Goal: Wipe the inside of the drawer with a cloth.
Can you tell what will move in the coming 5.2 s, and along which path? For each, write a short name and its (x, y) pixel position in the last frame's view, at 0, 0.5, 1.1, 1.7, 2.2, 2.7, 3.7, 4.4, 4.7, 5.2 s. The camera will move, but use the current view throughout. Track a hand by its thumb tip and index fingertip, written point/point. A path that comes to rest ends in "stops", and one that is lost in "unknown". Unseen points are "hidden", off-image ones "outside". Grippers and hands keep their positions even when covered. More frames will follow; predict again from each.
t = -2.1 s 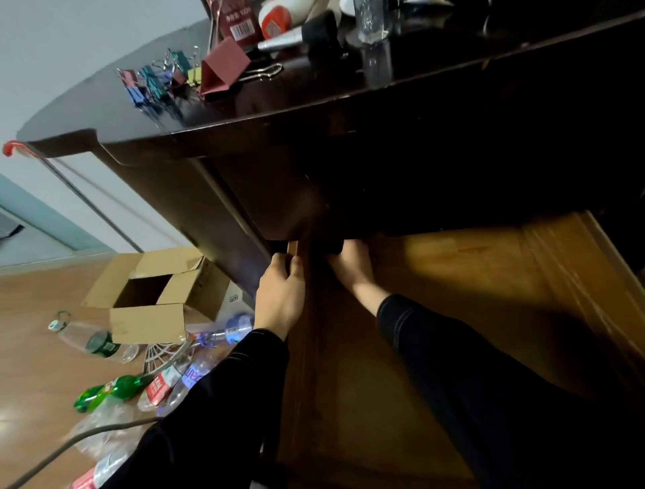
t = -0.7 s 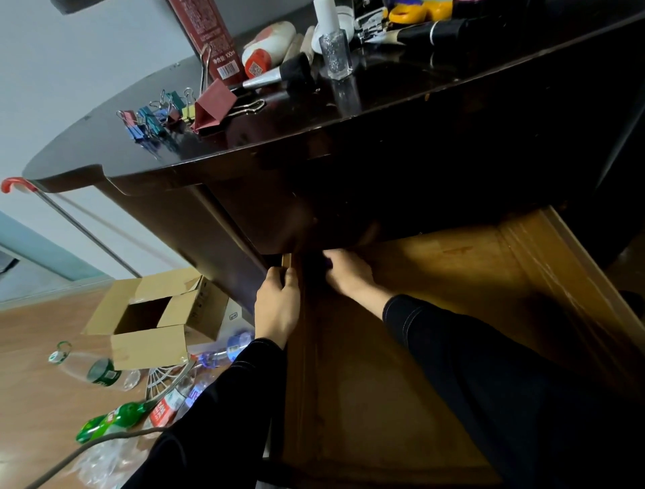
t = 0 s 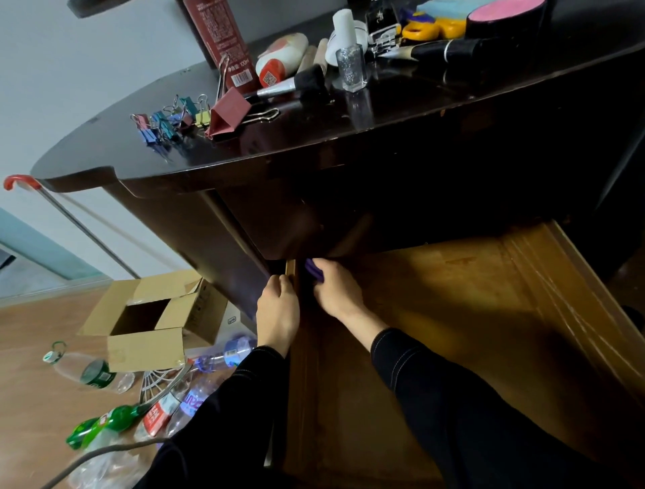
purple cloth: (313, 274) (318, 290) (306, 276) (324, 301) (314, 282) (318, 292) (326, 300) (323, 314) (319, 299) (320, 312)
left hand: (281, 276)/(293, 288) (281, 277)/(292, 289) (281, 276)/(293, 290) (282, 276)/(293, 289) (280, 276)/(292, 290) (281, 277)/(293, 290) (279, 299)/(293, 306) (279, 298)/(293, 303) (279, 297)/(292, 306) (280, 298)/(293, 308)
right hand: (319, 283)/(314, 260) (327, 299)/(314, 275) (318, 290)/(307, 264) (334, 307)/(319, 283) (320, 294)/(310, 266) (321, 304)/(306, 280) (324, 305)/(317, 290) (326, 320)/(315, 310) (311, 307)/(309, 292) (319, 318)/(310, 308)

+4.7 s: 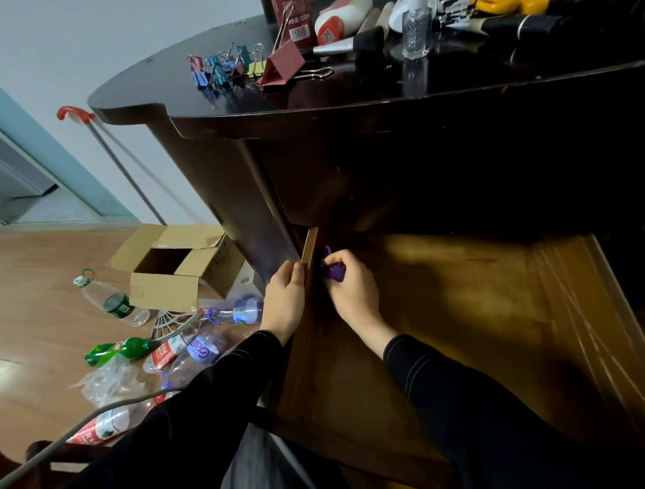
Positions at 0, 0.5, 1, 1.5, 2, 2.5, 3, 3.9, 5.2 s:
purple cloth: (334, 270) (332, 283) (335, 285) (327, 264) (320, 263) (335, 262) (333, 283) (329, 288) (329, 296)
right hand: (325, 276)/(326, 262) (330, 288)/(323, 278) (333, 283)/(328, 274) (320, 272)/(320, 257) (317, 270)/(314, 254) (330, 266)/(330, 251) (330, 286)/(326, 275) (325, 293)/(320, 282) (321, 301)/(320, 291)

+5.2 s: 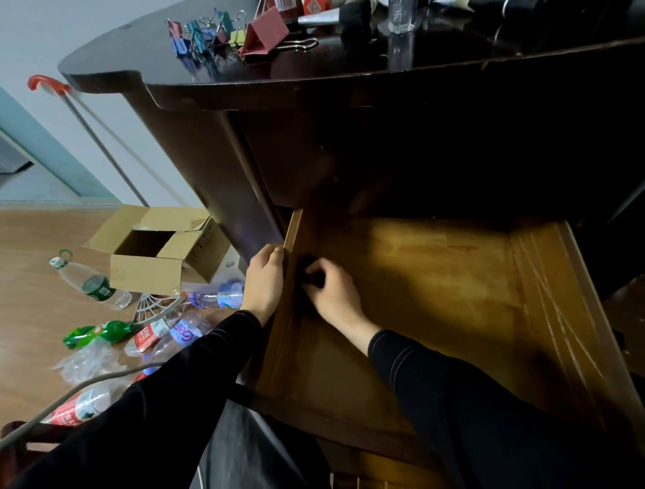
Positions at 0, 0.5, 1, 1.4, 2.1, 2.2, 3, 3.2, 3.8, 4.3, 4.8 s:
purple cloth: (312, 279) (308, 331) (310, 324) (311, 299) (312, 314) (310, 308) (308, 267) (306, 278) (304, 272) (301, 290) (304, 314)
left hand: (277, 250)/(290, 256) (278, 249)/(291, 255) (278, 248)/(291, 255) (278, 249)/(289, 259) (277, 248)/(290, 255) (277, 249)/(289, 256) (272, 269)/(287, 277) stops
right hand: (304, 283)/(304, 274) (315, 337)/(306, 322) (325, 323)/(304, 314) (325, 302)/(307, 283) (308, 309)/(301, 300) (309, 301)/(301, 294) (300, 260)/(301, 251) (297, 279)/(300, 265) (295, 271)/(298, 257) (293, 295)/(294, 279) (301, 317)/(299, 296)

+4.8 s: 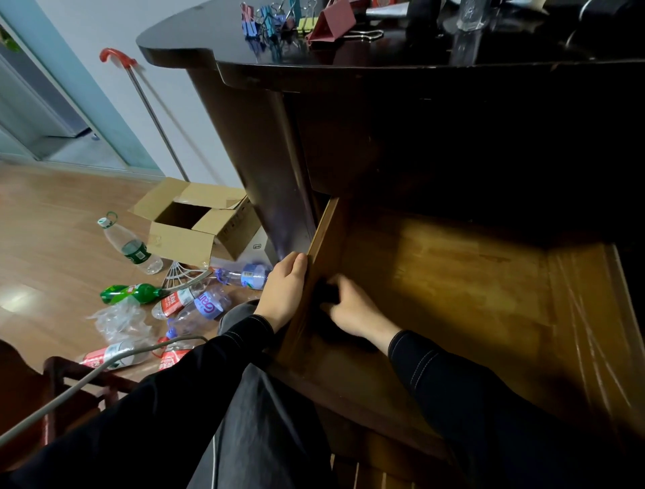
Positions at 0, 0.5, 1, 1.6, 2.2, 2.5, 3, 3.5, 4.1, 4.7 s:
purple cloth: (326, 299) (332, 281) (328, 270) (326, 311) (329, 289) (326, 304) (331, 282) (329, 279) (323, 325) (330, 306)
right hand: (324, 301)/(324, 282) (328, 287)/(325, 270) (319, 277)/(321, 264) (327, 311)/(318, 300) (323, 298)/(319, 289) (327, 304)/(321, 294) (321, 290)/(319, 280) (321, 286)/(320, 274) (319, 325)/(313, 311) (314, 309)/(314, 296)

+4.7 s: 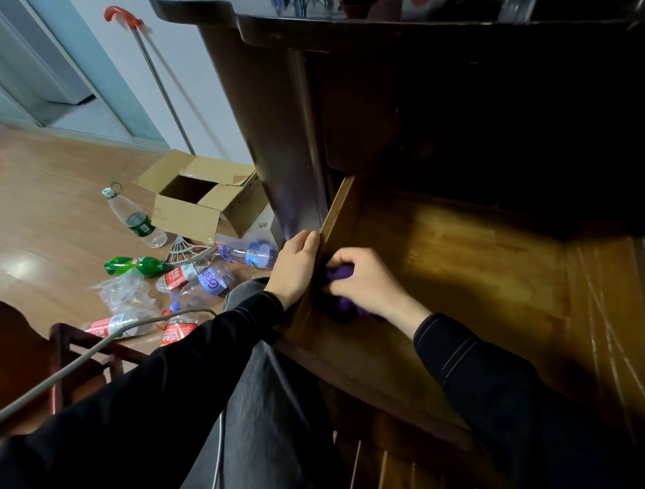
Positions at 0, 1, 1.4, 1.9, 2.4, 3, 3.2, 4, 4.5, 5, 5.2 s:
purple cloth: (341, 287) (336, 297) (342, 285) (339, 298) (324, 312) (327, 304) (318, 330) (322, 331) (328, 310) (336, 294) (319, 330)
right hand: (324, 290)/(325, 277) (323, 300)/(322, 284) (323, 284)/(326, 273) (318, 298)/(320, 284) (315, 315)/(319, 303) (312, 307)/(314, 294) (314, 329)/(315, 316) (330, 334)/(317, 315) (340, 320)/(326, 317) (342, 304)/(334, 302) (338, 333)/(313, 332)

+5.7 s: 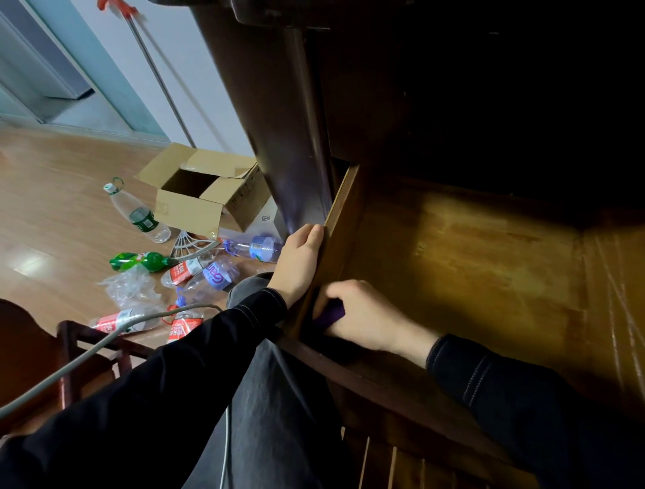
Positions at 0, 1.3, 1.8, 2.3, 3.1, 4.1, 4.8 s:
purple cloth: (329, 317) (327, 321) (363, 232) (349, 318) (327, 331) (455, 293) (576, 261)
left hand: (320, 222)/(327, 240) (320, 221)/(330, 237) (317, 221)/(328, 238) (318, 221)/(322, 243) (319, 222)/(324, 238) (457, 259)/(441, 267) (553, 286)/(557, 246)
right hand: (324, 326)/(315, 318) (315, 332)/(323, 318) (375, 227)/(373, 217) (353, 335)/(341, 321) (333, 341)/(321, 324) outside outside

